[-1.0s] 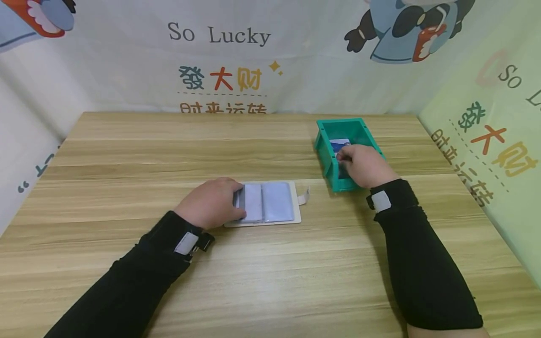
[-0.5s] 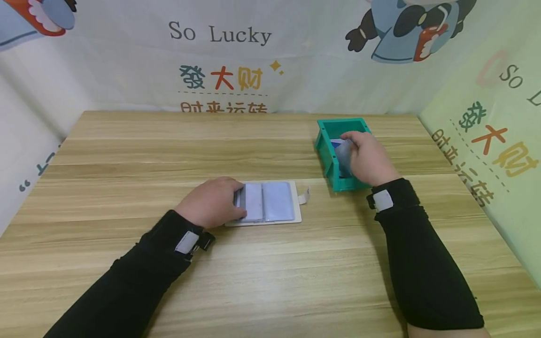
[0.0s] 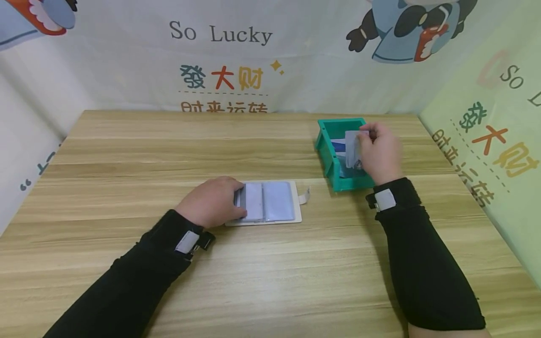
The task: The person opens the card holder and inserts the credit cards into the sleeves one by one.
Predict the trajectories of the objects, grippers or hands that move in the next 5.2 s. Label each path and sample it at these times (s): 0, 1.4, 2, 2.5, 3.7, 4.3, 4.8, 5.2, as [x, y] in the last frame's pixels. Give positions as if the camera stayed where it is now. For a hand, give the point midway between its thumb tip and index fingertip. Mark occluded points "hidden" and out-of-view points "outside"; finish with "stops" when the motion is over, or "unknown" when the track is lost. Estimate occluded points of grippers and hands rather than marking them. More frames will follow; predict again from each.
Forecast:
white credit card: [355, 149] [279, 182] [274, 187] [267, 190] [262, 198] [260, 199] [257, 200] [252, 200]
right hand: [349, 132] [281, 174] [276, 181] [269, 190] [263, 199] [261, 206] [259, 202] [253, 200]

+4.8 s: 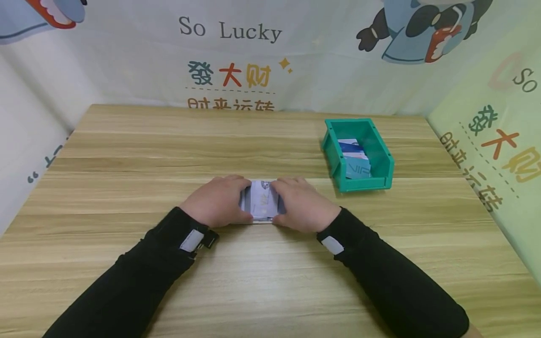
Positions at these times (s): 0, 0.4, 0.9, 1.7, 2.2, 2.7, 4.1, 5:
right hand: [265, 200] [259, 199] [253, 198] [331, 147] [341, 160] [341, 164] [340, 160] [344, 156]

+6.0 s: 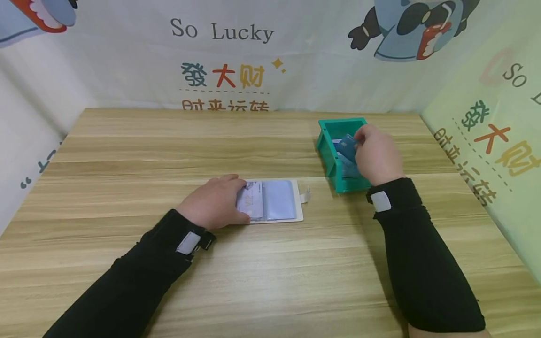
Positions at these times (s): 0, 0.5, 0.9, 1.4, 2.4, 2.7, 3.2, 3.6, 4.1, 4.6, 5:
blue VIP card: [347, 149] [343, 136] [304, 153] [272, 174] [253, 192] [254, 194] [256, 196] [260, 196] [263, 197] [267, 197] [271, 199]
left hand: [244, 200] [247, 186] [253, 173] [257, 169] [244, 180] [244, 183] [247, 186] [249, 188] [250, 195] [254, 196] [258, 197]
right hand: [345, 144] [340, 129] [305, 143] [277, 162] [277, 194] stops

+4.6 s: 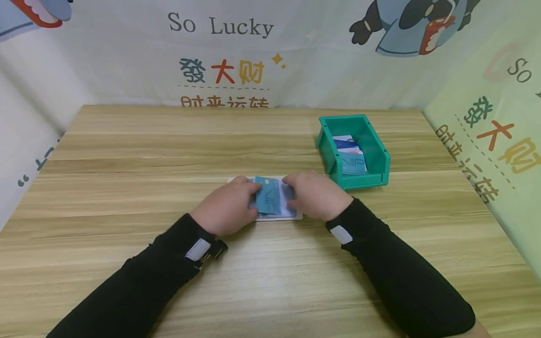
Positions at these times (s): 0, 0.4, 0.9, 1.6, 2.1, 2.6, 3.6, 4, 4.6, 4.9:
left hand: [253, 194] [258, 195] [259, 197] [259, 201] [260, 202] [261, 203] [247, 197] stops
right hand: [278, 191] [278, 192] [276, 194] [274, 196] [274, 195] [272, 194] [270, 194] stops

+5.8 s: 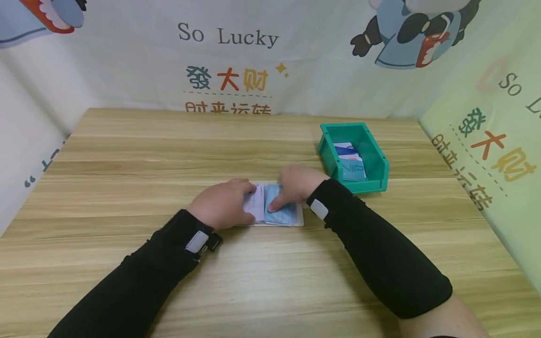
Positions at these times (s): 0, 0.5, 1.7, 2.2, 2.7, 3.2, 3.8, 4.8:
blue VIP card: [279, 204] [276, 201] [255, 202] stops
right hand: [271, 199] [270, 182] [255, 205] [257, 202] [337, 148] [338, 164] [337, 163] [341, 159]

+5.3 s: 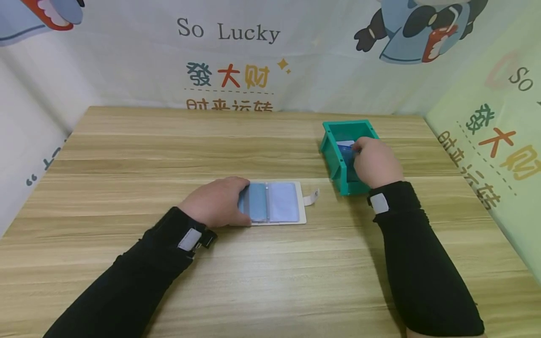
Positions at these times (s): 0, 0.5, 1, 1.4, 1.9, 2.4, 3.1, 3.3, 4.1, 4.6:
blue VIP card: [349, 160] [347, 138] [338, 140] [318, 162] [308, 174] [297, 181] [289, 181] [285, 180] [274, 187] [270, 194]
right hand: [343, 153] [343, 133] [339, 123] [312, 146] [301, 154] [293, 163] [290, 168] [286, 169] [277, 184] [271, 192]

